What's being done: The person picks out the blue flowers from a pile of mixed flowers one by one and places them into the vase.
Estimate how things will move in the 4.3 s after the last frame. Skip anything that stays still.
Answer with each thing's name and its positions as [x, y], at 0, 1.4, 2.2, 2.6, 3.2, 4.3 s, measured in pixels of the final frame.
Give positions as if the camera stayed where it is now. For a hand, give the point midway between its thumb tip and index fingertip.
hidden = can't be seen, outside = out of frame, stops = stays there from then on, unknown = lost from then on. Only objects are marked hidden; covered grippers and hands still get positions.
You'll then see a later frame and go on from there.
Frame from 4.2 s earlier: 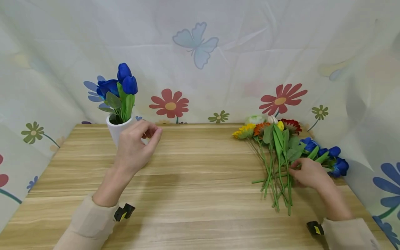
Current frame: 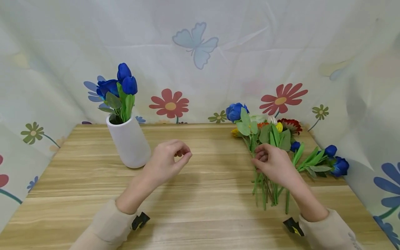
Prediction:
light blue rose: [251, 138] [213, 140] [207, 141] stops
left hand: [195, 154] [213, 153] [212, 149] [211, 148] [208, 147] [207, 144]
right hand: [255, 156] [219, 162] [212, 167] [211, 168] [210, 171] [209, 173]

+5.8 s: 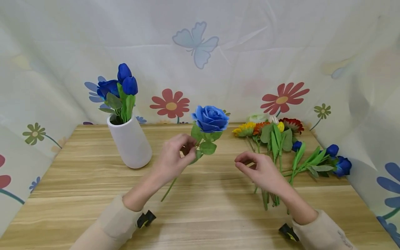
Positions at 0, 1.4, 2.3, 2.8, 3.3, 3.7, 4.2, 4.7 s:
light blue rose: [201, 144] [200, 137] [199, 132] [206, 132] [199, 127] [189, 119] [180, 111] [167, 102]
left hand: [199, 147] [195, 138] [193, 132] [199, 131] [192, 126] [182, 119] [173, 110] [161, 103]
right hand: [237, 163] [262, 155] [261, 157] [261, 157] [260, 158] [260, 159] [260, 159] [264, 158]

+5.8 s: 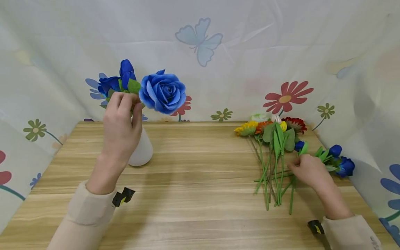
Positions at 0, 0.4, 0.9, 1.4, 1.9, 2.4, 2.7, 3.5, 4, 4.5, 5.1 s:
light blue rose: [149, 96] [147, 97] [141, 95] [136, 96] [137, 97] [140, 101] [139, 101] [136, 104] [135, 103] [135, 106] [136, 103]
blue tulip: [299, 157] [297, 165] [296, 165] [299, 164] [303, 165] [302, 163] [298, 161] [305, 156] [295, 154] [284, 153] [278, 153]
left hand: [145, 102] [143, 104] [138, 105] [136, 107] [139, 103] [138, 111] [138, 108] [137, 113] [137, 112] [136, 118] [137, 120]
right hand: [292, 168] [295, 174] [294, 174] [301, 173] [306, 173] [304, 171] [300, 169] [303, 160] [293, 158] [283, 158] [277, 159]

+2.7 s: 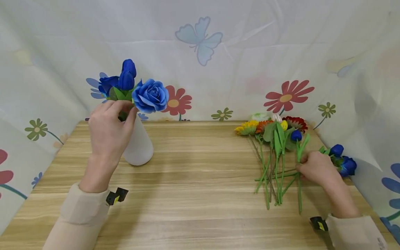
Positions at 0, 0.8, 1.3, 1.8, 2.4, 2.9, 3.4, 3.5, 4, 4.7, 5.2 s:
blue tulip: [299, 160] [306, 155] [295, 153] [284, 152] [278, 152] [271, 151] [264, 151] [262, 151] [253, 151] [236, 152] [222, 154]
left hand: [139, 108] [137, 112] [138, 112] [137, 117] [137, 119] [139, 117] [140, 116] [141, 116] [163, 126] [192, 143] [206, 152]
right hand: [301, 168] [304, 159] [294, 157] [283, 157] [278, 158] [271, 157] [264, 156] [263, 156] [254, 156] [237, 159] [224, 161]

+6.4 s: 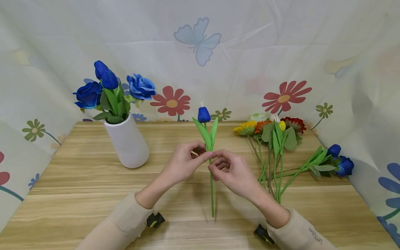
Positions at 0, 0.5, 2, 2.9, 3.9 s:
blue tulip: [211, 151] [206, 145] [200, 142] [197, 140] [193, 135]
left hand: [214, 153] [210, 147] [205, 141] [202, 140] [198, 136]
right hand: [211, 161] [208, 169] [209, 171] [231, 163] [237, 165]

